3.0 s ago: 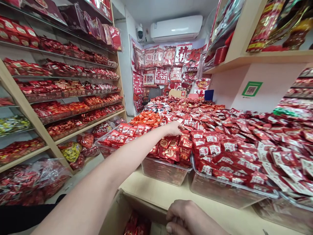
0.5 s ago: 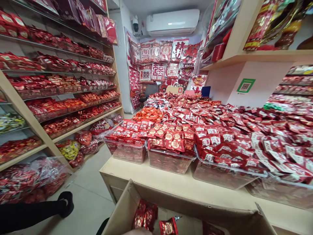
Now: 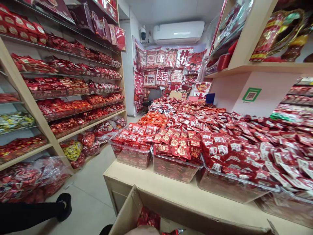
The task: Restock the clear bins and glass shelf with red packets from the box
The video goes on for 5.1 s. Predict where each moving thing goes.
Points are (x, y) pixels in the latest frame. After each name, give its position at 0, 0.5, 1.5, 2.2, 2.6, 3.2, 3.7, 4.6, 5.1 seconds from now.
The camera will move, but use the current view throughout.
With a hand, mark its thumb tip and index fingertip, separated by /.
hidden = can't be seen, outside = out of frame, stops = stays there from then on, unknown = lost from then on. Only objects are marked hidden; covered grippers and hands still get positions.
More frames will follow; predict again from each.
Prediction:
red candy packet with gold emblem: hidden hidden (180, 183) (181, 185) (176, 142) (180, 121) (179, 121) hidden hidden
red candy packet with gold emblem: outside outside outside outside outside outside outside outside (175, 228)

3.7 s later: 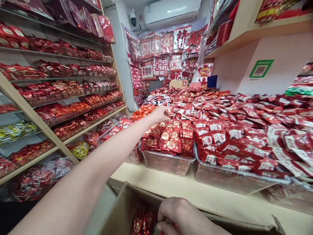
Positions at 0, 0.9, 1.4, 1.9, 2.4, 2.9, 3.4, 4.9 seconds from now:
red candy packet with gold emblem: (165, 232) (165, 232) (165, 225) (165, 217) (165, 206) (172, 179) (164, 176) (160, 118)
left hand: (170, 122)/(168, 119) (155, 130)/(153, 129) (147, 196)/(145, 193) outside (169, 225)/(176, 205) (168, 176)/(167, 162) (159, 172)/(155, 163) (162, 121)/(161, 122)
right hand: (165, 228)/(158, 231) (166, 223)/(160, 228) outside unknown

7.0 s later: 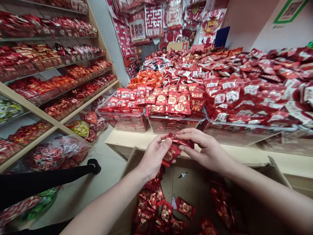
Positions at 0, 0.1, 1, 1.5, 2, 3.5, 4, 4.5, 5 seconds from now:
red candy packet with gold emblem: (181, 142) (175, 139) (175, 141) (172, 144) (173, 144) (148, 88) hidden hidden hidden
red candy packet with gold emblem: (169, 155) (166, 152) (164, 150) (166, 158) (171, 160) (176, 155) (186, 134) (180, 142) (167, 81)
left hand: (169, 138)/(172, 136) (171, 140)/(172, 137) (168, 139)/(171, 137) (171, 145)/(167, 140) (173, 145)/(174, 149) (151, 90)/(149, 92) (185, 137)/(184, 126) (178, 143)/(177, 133) (167, 84)/(164, 79)
right hand: (183, 147)/(177, 137) (181, 149)/(176, 139) (177, 146)/(178, 141) (174, 148)/(173, 140) (180, 141)/(177, 134) (174, 150)/(175, 151) (194, 124)/(195, 127) (183, 133)/(182, 135) (174, 145)/(177, 153)

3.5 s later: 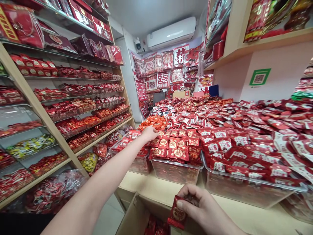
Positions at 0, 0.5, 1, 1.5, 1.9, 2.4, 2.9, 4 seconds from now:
red candy packet with gold emblem: (179, 211) (186, 185) (182, 193) (171, 132) (185, 129) (189, 131) hidden hidden
left hand: (159, 134)/(158, 136) (185, 188)/(186, 176) (180, 194)/(180, 182) (170, 134)/(168, 130) (188, 129)/(186, 129) (189, 130)/(188, 130) (193, 133)/(193, 133) (185, 129)/(182, 131)
right hand: (177, 203)/(179, 204) (192, 175)/(195, 177) (184, 183)/(185, 185) (177, 196)/(181, 208) (176, 210)/(175, 218) (176, 212)/(174, 218) (176, 213)/(174, 218) (178, 217)/(174, 219)

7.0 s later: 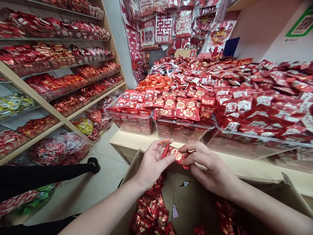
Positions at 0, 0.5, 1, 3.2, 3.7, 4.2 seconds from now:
red candy packet with gold emblem: (177, 155) (178, 159) (170, 95) hidden hidden hidden
red candy packet with gold emblem: hidden hidden hidden hidden (189, 166) (181, 155)
left hand: (175, 157)/(169, 141) (177, 161)/(174, 154) (171, 100)/(168, 93) unknown
right hand: (190, 162)/(184, 165) (184, 161)/(180, 154) (181, 169)/(177, 172) (190, 200)/(184, 187) (188, 155)/(189, 154) (187, 154)/(190, 152)

